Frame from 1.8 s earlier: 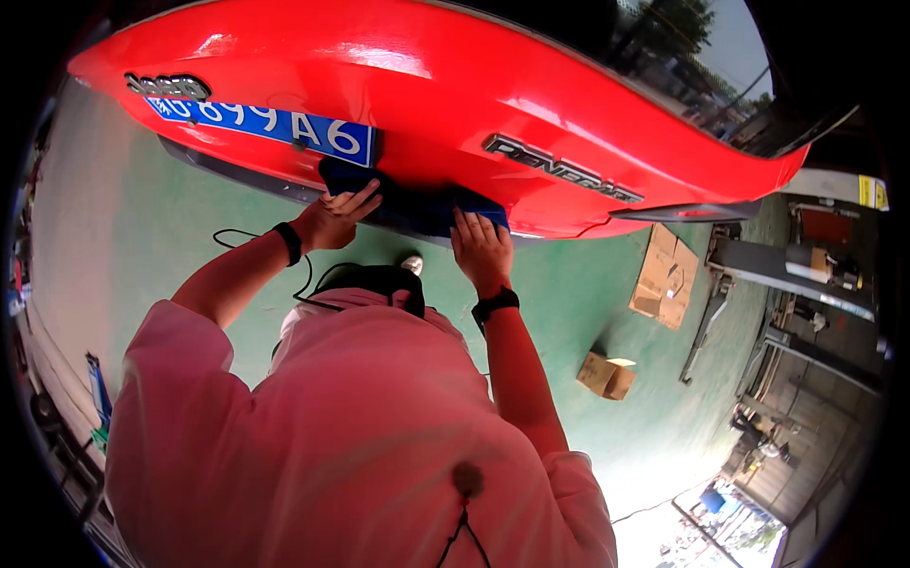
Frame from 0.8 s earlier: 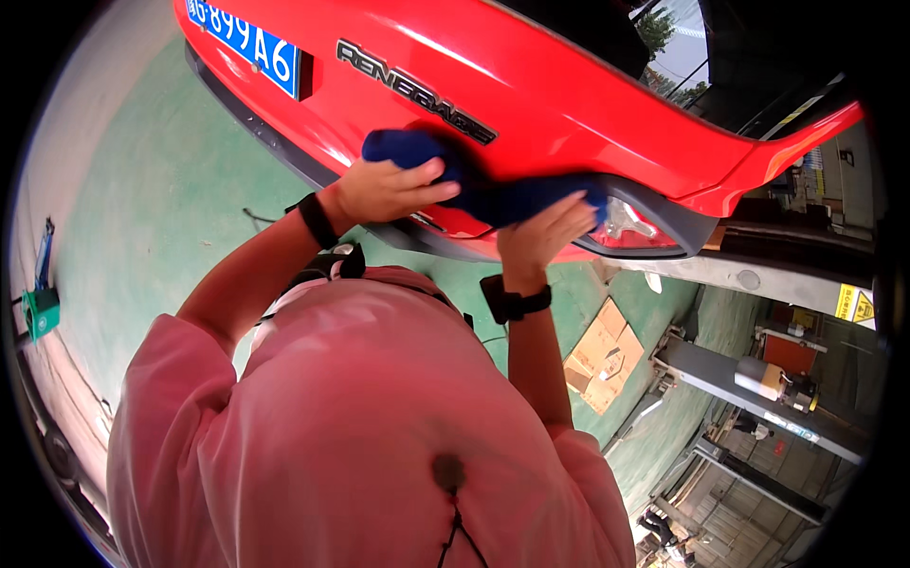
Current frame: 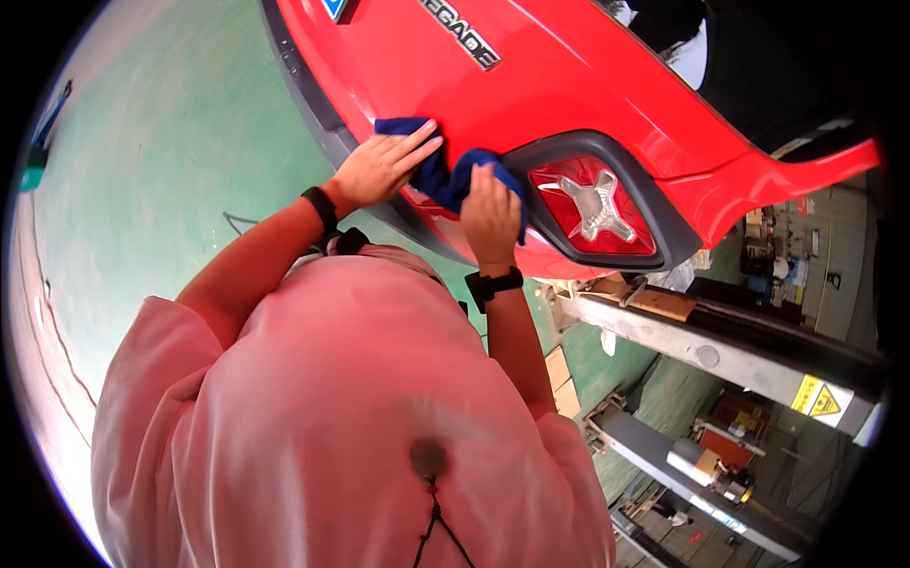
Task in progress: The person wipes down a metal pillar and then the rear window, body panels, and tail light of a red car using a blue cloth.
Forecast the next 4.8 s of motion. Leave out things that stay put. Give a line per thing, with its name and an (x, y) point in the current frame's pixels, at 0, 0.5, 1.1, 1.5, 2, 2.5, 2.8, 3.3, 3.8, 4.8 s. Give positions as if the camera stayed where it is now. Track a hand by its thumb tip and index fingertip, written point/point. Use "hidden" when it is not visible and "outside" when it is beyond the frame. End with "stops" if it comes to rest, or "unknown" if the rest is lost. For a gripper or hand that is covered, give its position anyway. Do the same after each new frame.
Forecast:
blue cloth: (448, 176) (541, 107) (663, 177) (569, 211) (493, 182) (475, 181) (479, 211) (550, 222) (659, 227) (411, 168)
left hand: (414, 165)/(441, 139) (514, 103)/(565, 58) (652, 252)/(692, 248) (547, 224)/(586, 228) (459, 176)/(509, 174) (450, 186)/(498, 170) (450, 209)/(487, 185) (530, 231)/(576, 231) (592, 217)/(649, 210) (375, 170)/(395, 153)
right hand: (475, 188)/(478, 164) (549, 144)/(574, 101) (637, 234)/(689, 235) (566, 236)/(592, 252) (484, 191)/(545, 176) (475, 206)/(507, 184) (510, 244)/(536, 237) (586, 276)/(587, 274) (663, 222)/(684, 219) (424, 213)/(438, 182)

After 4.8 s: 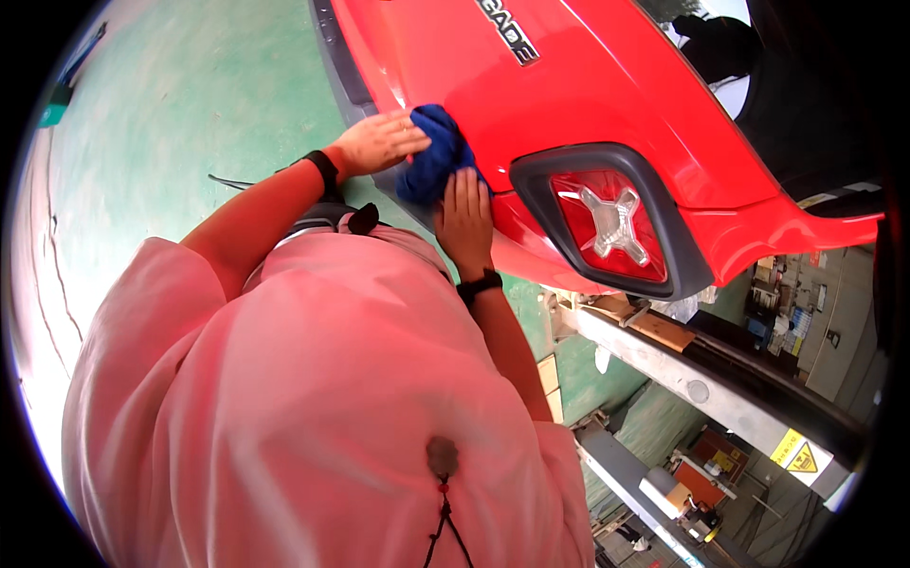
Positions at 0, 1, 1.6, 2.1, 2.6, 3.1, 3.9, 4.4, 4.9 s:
blue cloth: (438, 156) (493, 250) (509, 250) (504, 255) (583, 280) (531, 272) (417, 197) (365, 120) outside
left hand: (402, 152)/(425, 138) (461, 231)/(451, 225) (471, 214)/(465, 201) (481, 231)/(464, 216) (544, 266)/(529, 252) (489, 260)/(475, 251) (377, 128)/(376, 136) (330, 59)/(333, 65) outside
right hand: (443, 204)/(463, 175) (546, 280)/(546, 271) (573, 269)/(596, 292) (529, 257)/(564, 271) (659, 258)/(685, 260) (567, 265)/(568, 257) (439, 219)/(481, 205) (402, 133)/(410, 96) (370, 54)/(387, 23)

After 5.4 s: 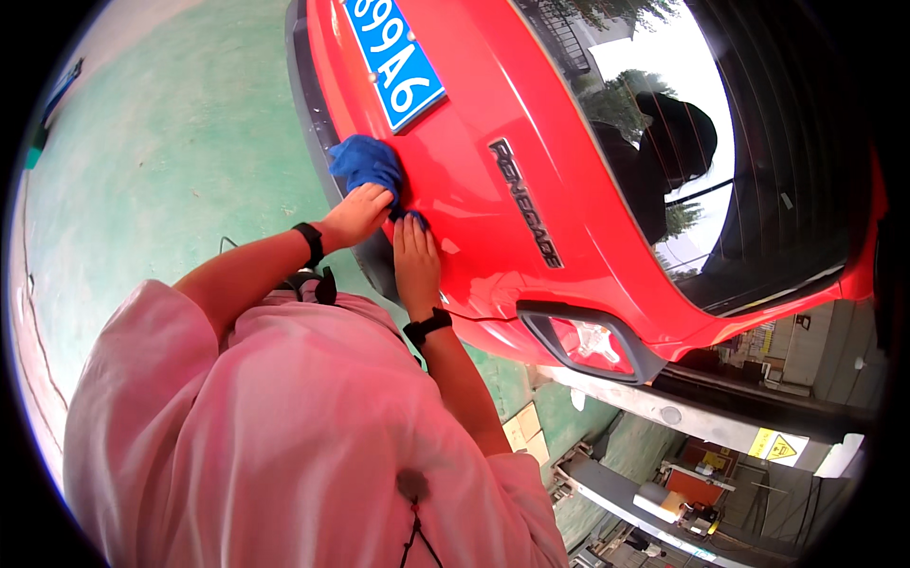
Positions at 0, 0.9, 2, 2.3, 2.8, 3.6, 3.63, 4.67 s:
blue cloth: (373, 170) (524, 205) (378, 183) (353, 138) (342, 88) (324, 28) (323, 28) outside
left hand: (386, 211)/(390, 199) (477, 247)/(490, 211) (338, 121)/(349, 125) (377, 91)/(364, 73) (357, 67)/(349, 46) (341, 30)/outside (341, 27)/outside outside
right hand: (403, 246)/(405, 221) (538, 224)/(595, 191) (394, 221)/(382, 192) (372, 193)/(366, 154) (336, 129)/(338, 97) (303, 63)/(319, 40) (303, 61)/(319, 39) outside

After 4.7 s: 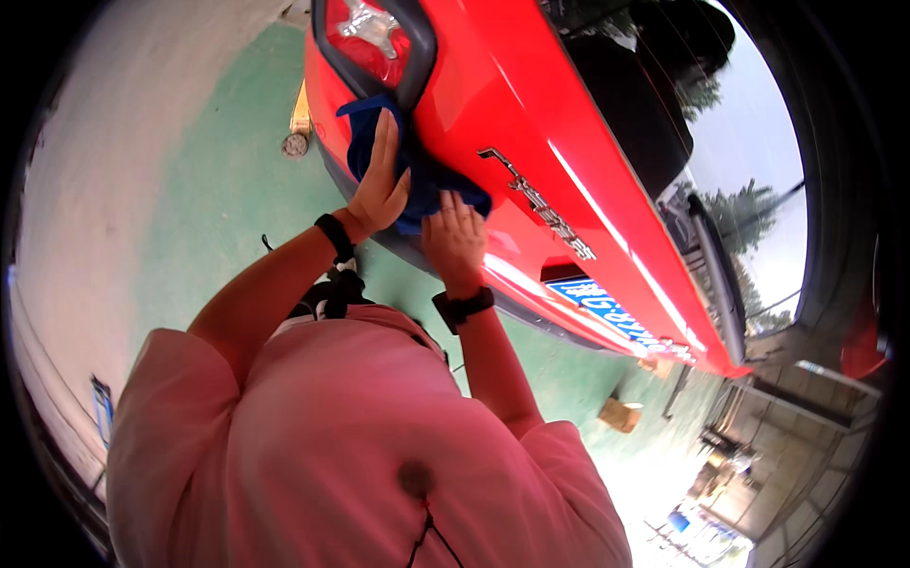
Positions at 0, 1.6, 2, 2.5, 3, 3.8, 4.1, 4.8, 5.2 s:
blue cloth: (415, 173) (617, 135) (556, 100) (485, 6) outside outside (420, 15) outside outside
left hand: (408, 167)/(397, 115) (574, 63)/outside (553, 38)/outside outside outside outside outside outside outside
right hand: (430, 214)/(435, 208) (617, 220)/(682, 222) (533, 181)/(591, 158) (456, 105)/(515, 63) (464, 37)/(533, 10) (395, 19)/outside (428, 75)/(477, 57) outside outside

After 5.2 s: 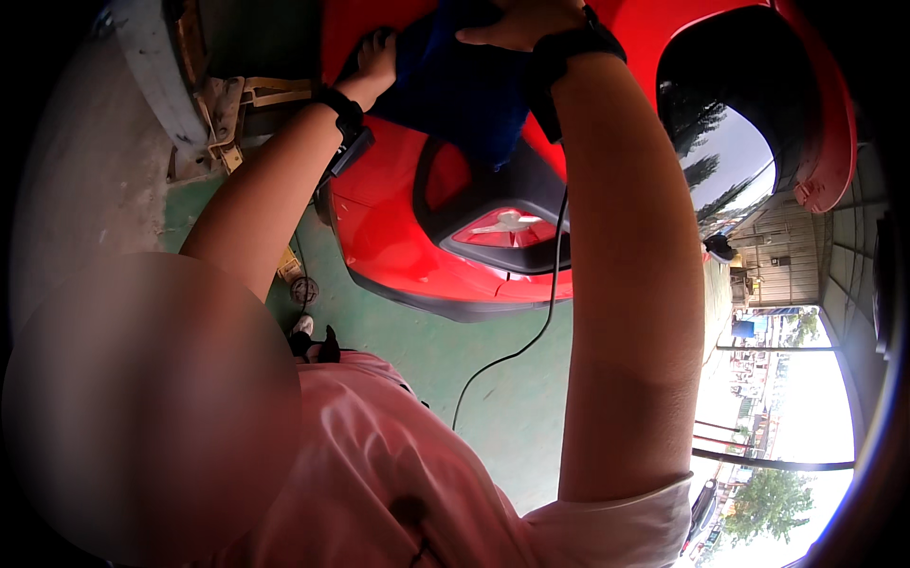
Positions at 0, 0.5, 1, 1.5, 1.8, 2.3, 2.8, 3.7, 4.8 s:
blue cloth: (455, 78) (392, 68) (363, 134) (436, 281) (515, 304) (475, 262) (401, 218) (463, 285) (494, 298)
left hand: (396, 42)/(391, 30) (365, 76)/(364, 61) (353, 167)/(343, 148) (409, 274)/(401, 244) (475, 283)/(451, 243) (456, 260)/(439, 221) (418, 159)/(422, 114) (408, 301)/(438, 287) (475, 304)/(498, 301)
right hand: (460, 37)/outside (376, 41)/(390, 1) (356, 137)/(361, 110) (470, 300)/(465, 290) (555, 319)/(569, 301) (490, 265)/(505, 254) (403, 285)/(416, 266) (445, 284)/(450, 282) (515, 303)/(503, 288)

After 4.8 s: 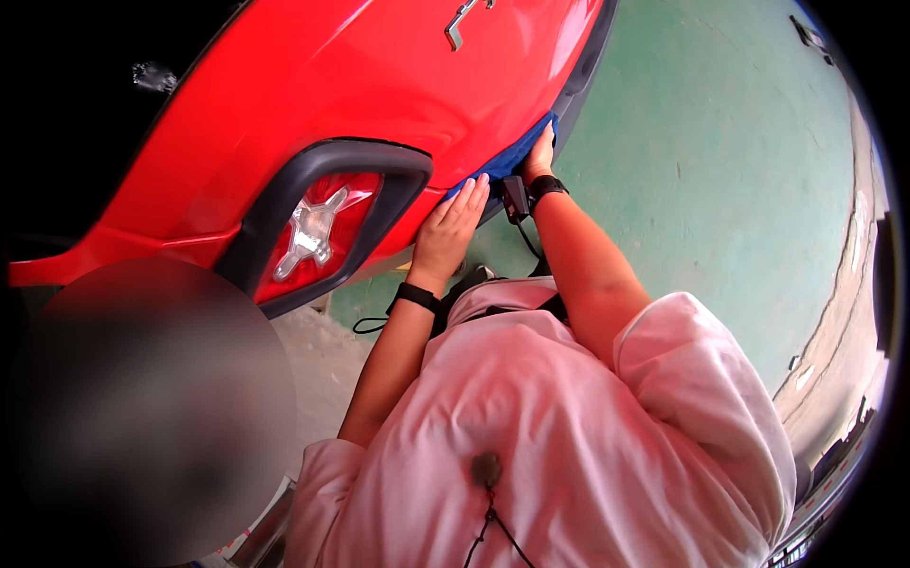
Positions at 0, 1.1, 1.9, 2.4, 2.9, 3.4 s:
blue cloth: (505, 160) (374, 256) (202, 239) (117, 221) (60, 191) (97, 186)
left hand: (467, 219)/(482, 188) (336, 284)/(313, 267) (241, 271)/(211, 269) (150, 235)/(113, 229) (54, 286)/(43, 285) (115, 211)/(103, 208)
right hand: (548, 120)/(526, 117) (402, 240)/(414, 225) (181, 237)/(164, 233) (71, 230)/(71, 203) unknown

